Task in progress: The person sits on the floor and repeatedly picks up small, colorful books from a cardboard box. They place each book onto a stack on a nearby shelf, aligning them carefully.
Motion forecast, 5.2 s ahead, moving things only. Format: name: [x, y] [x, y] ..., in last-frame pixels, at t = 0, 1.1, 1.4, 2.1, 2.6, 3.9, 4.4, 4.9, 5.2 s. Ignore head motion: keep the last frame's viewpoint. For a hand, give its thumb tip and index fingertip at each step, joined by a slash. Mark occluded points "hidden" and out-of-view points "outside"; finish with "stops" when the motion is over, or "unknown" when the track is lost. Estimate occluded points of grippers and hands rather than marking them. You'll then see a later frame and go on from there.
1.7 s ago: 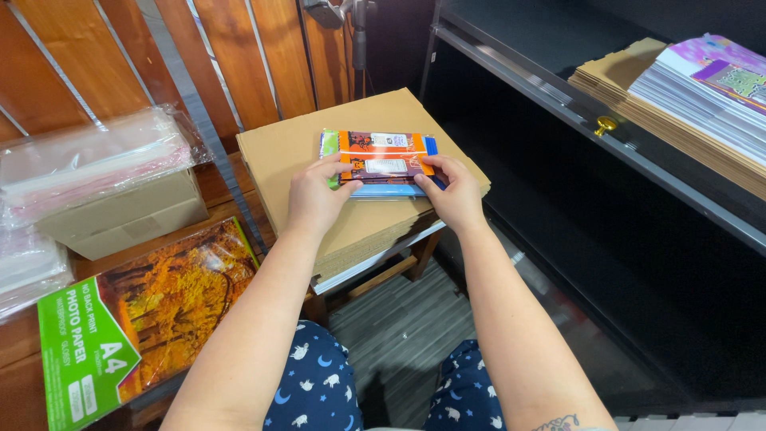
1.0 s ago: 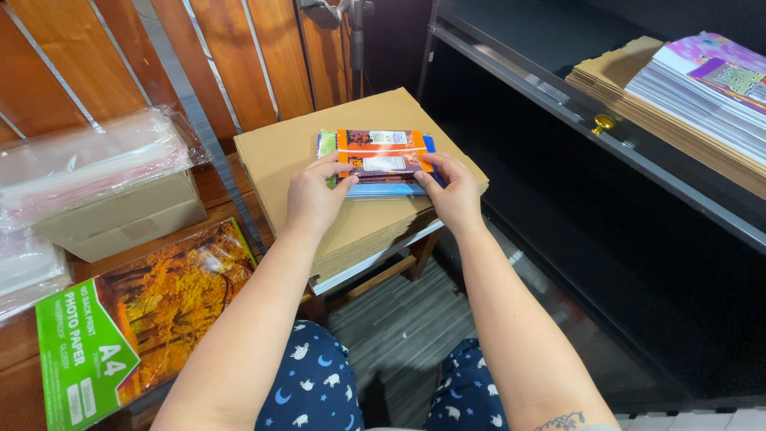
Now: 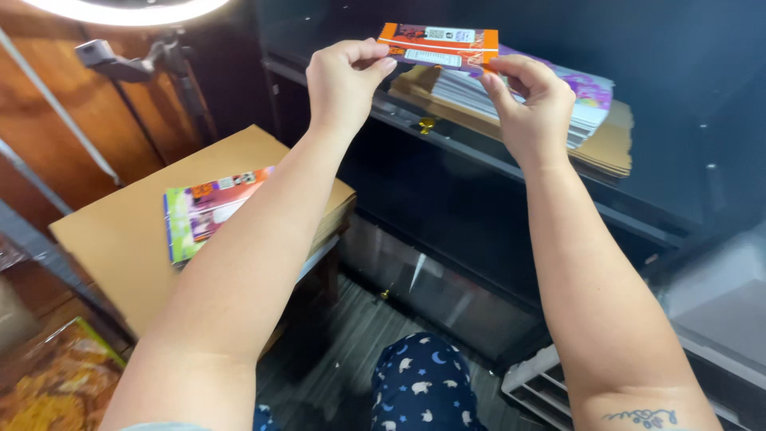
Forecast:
orange-edged printed wrapper: [437, 47] [532, 80] [532, 83] [532, 82] [533, 83] [509, 80] stops
left hand: [393, 64]/[389, 47] [490, 72]/[490, 72] [486, 76]/[487, 79] [479, 107]/[486, 83] [488, 112]/[485, 76] [215, 243]/[192, 215] [213, 238]/[213, 223] [213, 240]/[207, 233] [211, 239]/[204, 229]
right hand: [486, 74]/[491, 64] [565, 102]/[568, 102] [564, 102]/[567, 105] [567, 109]/[564, 106] [568, 111]/[568, 102] [263, 229]/[264, 181] [265, 225]/[272, 195] [273, 222]/[271, 201] [273, 218]/[271, 200]

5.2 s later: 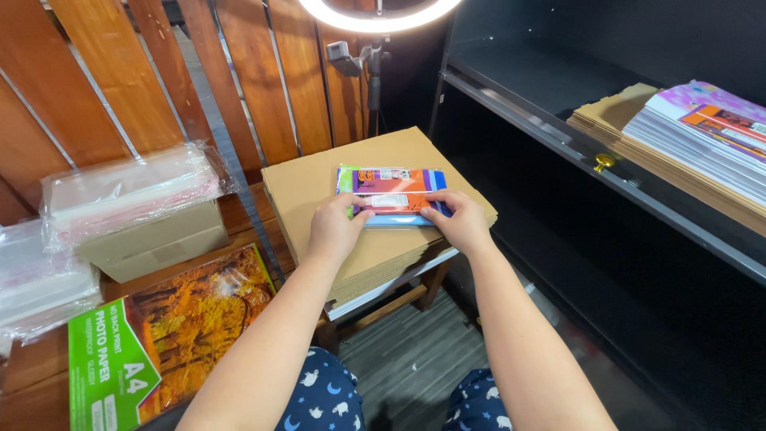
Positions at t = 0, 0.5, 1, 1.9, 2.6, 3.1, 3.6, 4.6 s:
purple-edged orange wrapper with pumpkin print: [393, 193] [393, 190] [394, 185] [485, 132] [762, 96] outside outside outside
left hand: [369, 215]/[366, 206] [370, 214]/[367, 200] [367, 211]/[366, 196] [443, 163]/[442, 150] [688, 103]/[687, 93] [721, 113]/[714, 107] [714, 120]/[708, 118] [679, 136]/[707, 103]
right hand: [424, 212]/[427, 196] [421, 214]/[427, 193] [422, 209]/[428, 189] [528, 160]/[537, 146] outside outside outside outside

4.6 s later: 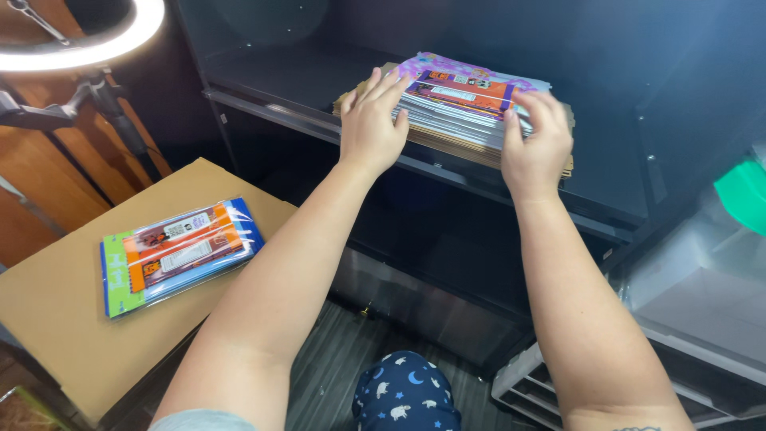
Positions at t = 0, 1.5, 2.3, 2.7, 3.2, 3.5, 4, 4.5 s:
purple-edged orange wrapper with pumpkin print: [460, 91] [404, 98] stops
orange-edged printed wrapper: [181, 245] [162, 253] [159, 251] [158, 250] [159, 250] [160, 249] [158, 248] [159, 240]
left hand: [404, 110]/[411, 76] [155, 293]/[136, 269] [146, 284]/[141, 272] [139, 283]/[138, 275] [141, 279]/[138, 274] [145, 286]/[142, 280] [142, 289]/[137, 281] [142, 282]/[135, 276]
right hand: [512, 110]/[514, 97] [221, 263]/[214, 239] [216, 258]/[214, 238] [219, 253]/[210, 241] [218, 251]/[208, 241] [218, 250]/[209, 240] [221, 248]/[213, 238] [220, 245]/[219, 233]

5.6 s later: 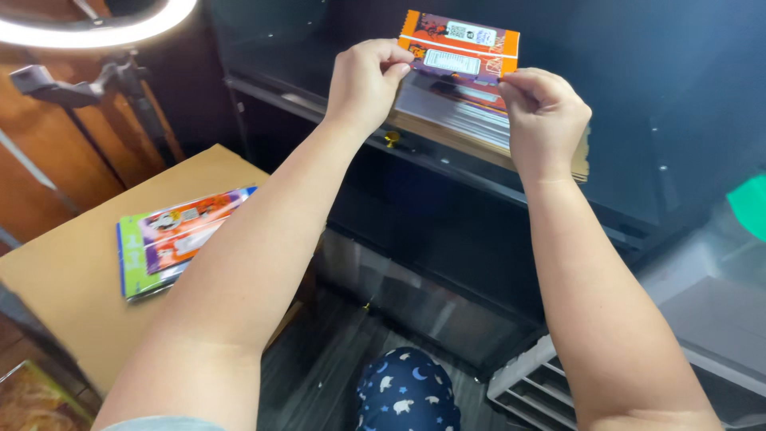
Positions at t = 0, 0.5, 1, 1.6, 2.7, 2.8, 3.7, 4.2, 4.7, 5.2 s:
orange-edged printed wrapper: [457, 49] [512, 70] [510, 84] [508, 86] [312, 144] stops
left hand: [408, 65]/[411, 59] [460, 74]/[454, 71] [450, 83]/[451, 85] [446, 89]/[445, 89] [139, 232]/[129, 220] [146, 247]/[137, 234] [175, 272]/[149, 254] [167, 270]/[158, 257] [168, 272]/[153, 255] [163, 273]/[148, 255]
right hand: [506, 83]/[510, 81] [537, 98]/[537, 94] [526, 109]/[524, 109] [523, 112]/[521, 116] [279, 194]/[273, 181] [260, 216]/[253, 197] [240, 246]/[239, 227] [239, 242]/[236, 227] [238, 237]/[235, 226] [242, 232]/[238, 223]

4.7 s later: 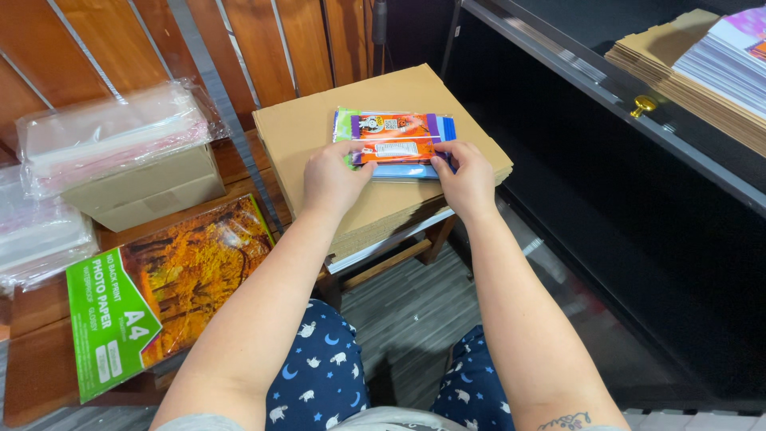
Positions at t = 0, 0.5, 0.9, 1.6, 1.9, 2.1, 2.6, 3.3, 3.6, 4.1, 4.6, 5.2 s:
purple-edged orange wrapper with ghost print: [394, 138] [396, 136] [396, 134] [398, 133] [400, 132] [409, 118] [597, 26] outside outside outside outside outside
left hand: [370, 168]/[364, 149] [366, 167]/[360, 148] [363, 162]/[361, 148] [365, 160]/[360, 145] [365, 155]/[360, 139] [373, 145]/[367, 130] [529, 58]/[538, 42] outside outside outside outside [453, 104]/[455, 94]
right hand: [435, 158]/[436, 147] [438, 154]/[438, 145] [444, 155]/[440, 141] [444, 156]/[441, 142] [447, 152]/[445, 140] [457, 143]/[456, 129] [675, 68]/[687, 50] outside outside outside outside [626, 91]/[631, 79]

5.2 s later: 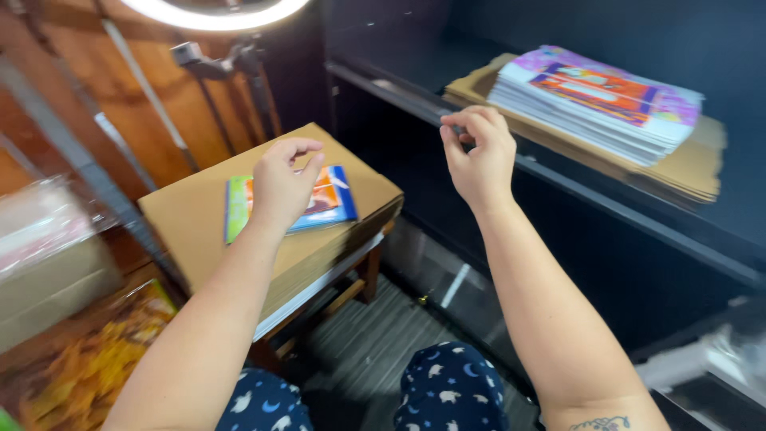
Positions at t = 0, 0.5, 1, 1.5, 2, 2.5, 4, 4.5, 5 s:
orange-edged printed wrapper: [318, 194] [289, 194] [291, 194] [290, 192] [288, 191] [288, 192] [334, 118] [530, 40] [603, 61]
left hand: [320, 158]/[319, 149] [251, 223]/[245, 206] [262, 226]/[253, 209] [261, 226]/[253, 208] [264, 224]/[253, 204] [260, 221]/[257, 209] [294, 149]/[292, 134] [476, 60]/[481, 45] [555, 63]/[557, 59]
right hand: [445, 128]/[444, 119] [323, 210]/[324, 187] [325, 211]/[331, 192] [326, 211]/[328, 191] [324, 209]/[325, 192] [324, 207]/[323, 194] [378, 143]/[380, 129] [580, 73]/[584, 66] [644, 92]/[646, 91]

